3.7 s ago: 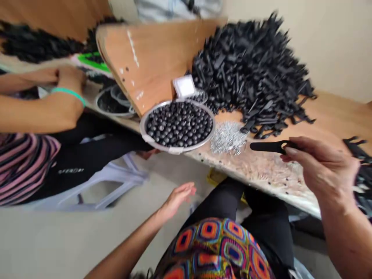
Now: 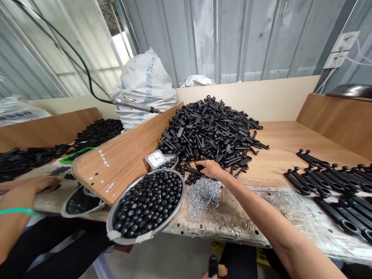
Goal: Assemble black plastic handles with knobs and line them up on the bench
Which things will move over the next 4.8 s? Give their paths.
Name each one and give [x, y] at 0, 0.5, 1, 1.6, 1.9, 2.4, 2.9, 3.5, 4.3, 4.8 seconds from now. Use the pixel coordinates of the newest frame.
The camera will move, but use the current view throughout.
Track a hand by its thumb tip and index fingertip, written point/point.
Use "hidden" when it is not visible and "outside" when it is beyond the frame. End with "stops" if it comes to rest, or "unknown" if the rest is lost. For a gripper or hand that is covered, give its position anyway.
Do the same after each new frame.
black plastic handle with ring end: hidden hidden [207, 272] outside outside [266, 274] [255, 268] [262, 271] [287, 183] [297, 154]
small black knob: hidden hidden [207, 176] outside outside [285, 267] [271, 263] [273, 267] [276, 170] [282, 159]
right hand: [202, 171]/[196, 165] [209, 173]/[204, 171] [213, 183]/[207, 182] outside/[297, 275] outside [285, 275]/[277, 262] [271, 270]/[262, 255] [278, 273]/[268, 258] [275, 170]/[276, 173] [288, 147]/[293, 147]

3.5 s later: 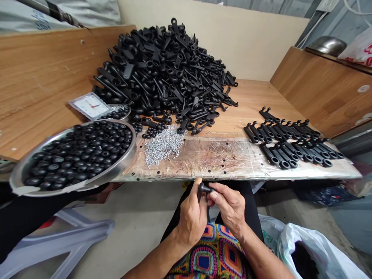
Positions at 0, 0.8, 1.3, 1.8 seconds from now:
black plastic handle with ring end: [200, 195] [234, 136] [257, 115] [258, 118]
small black knob: [209, 191] [234, 123] [245, 116] [254, 111]
left hand: [203, 195]/[199, 179] [202, 163]/[189, 145] unknown
right hand: [213, 194]/[208, 186] [235, 121]/[235, 125] [254, 103]/[258, 104] [208, 125]/[206, 126]

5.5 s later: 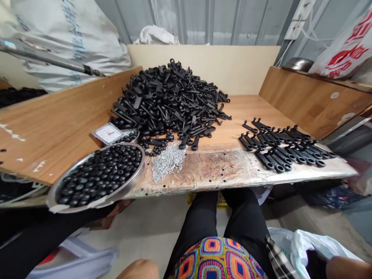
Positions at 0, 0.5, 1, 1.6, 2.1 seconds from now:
black plastic handle with ring end: hidden [203, 196] [210, 194] [217, 192] [218, 195]

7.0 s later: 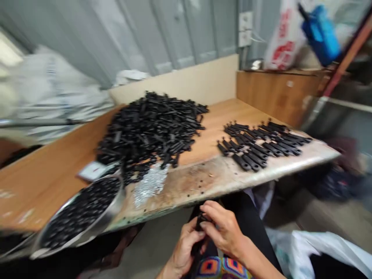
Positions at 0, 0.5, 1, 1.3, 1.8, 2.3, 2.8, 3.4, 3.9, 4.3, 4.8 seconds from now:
black plastic handle with ring end: [198, 232] [155, 236] [117, 239] [122, 228] [172, 223] [180, 220] [171, 216] [169, 215] [170, 213] [170, 205] [203, 150]
small black knob: hidden hidden hidden [135, 192] [178, 216] [186, 215] [175, 211] [174, 208] [173, 209] [170, 202] hidden
right hand: [206, 223]/[199, 210] [139, 176]/[138, 179] [134, 179]/[135, 180] [135, 193]/[134, 190] [180, 219]/[178, 211] [189, 221]/[185, 213] [177, 213]/[174, 211] [174, 203]/[173, 205] [173, 208]/[172, 208] [172, 197]/[174, 204] [198, 142]/[200, 145]

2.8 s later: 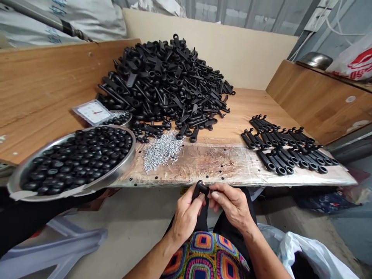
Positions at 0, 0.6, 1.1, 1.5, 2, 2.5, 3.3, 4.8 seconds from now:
black plastic handle with ring end: [197, 194] [195, 192] [197, 191] [196, 182] [234, 135] [248, 124] hidden hidden
small black knob: [210, 191] [206, 188] [204, 188] [202, 180] hidden hidden hidden hidden
black plastic handle with ring end: hidden hidden hidden hidden hidden hidden [206, 135] [129, 191]
left hand: [204, 193]/[206, 192] [195, 192]/[199, 181] [196, 194]/[194, 178] [197, 186]/[196, 172] [192, 169]/[183, 154] [197, 170]/[189, 156] [195, 172]/[190, 159] [142, 179]/[152, 181]
right hand: [214, 194]/[208, 191] [209, 183]/[203, 184] [207, 188]/[202, 186] [206, 176]/[204, 183] [231, 124]/[233, 129] [240, 116]/[244, 116] [214, 135]/[212, 136] [153, 133]/[157, 133]

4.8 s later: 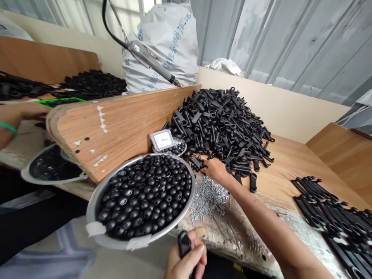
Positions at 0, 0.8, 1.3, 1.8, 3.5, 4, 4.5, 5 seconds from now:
black plastic handle with ring end: [186, 252] outside outside outside [309, 185] [310, 183] [310, 181] hidden
small black knob: hidden outside hidden outside [303, 174] [307, 173] [307, 172] hidden
black plastic handle with ring end: [253, 182] [253, 182] [253, 182] [253, 182] [253, 182] [253, 182] [253, 182] [258, 209]
left hand: [204, 241]/[208, 243] outside/[271, 277] outside outside unknown
right hand: [203, 169]/[205, 168] outside outside outside [296, 176]/[295, 175] [300, 182]/[301, 181] [273, 179]/[270, 175] [260, 209]/[260, 216]

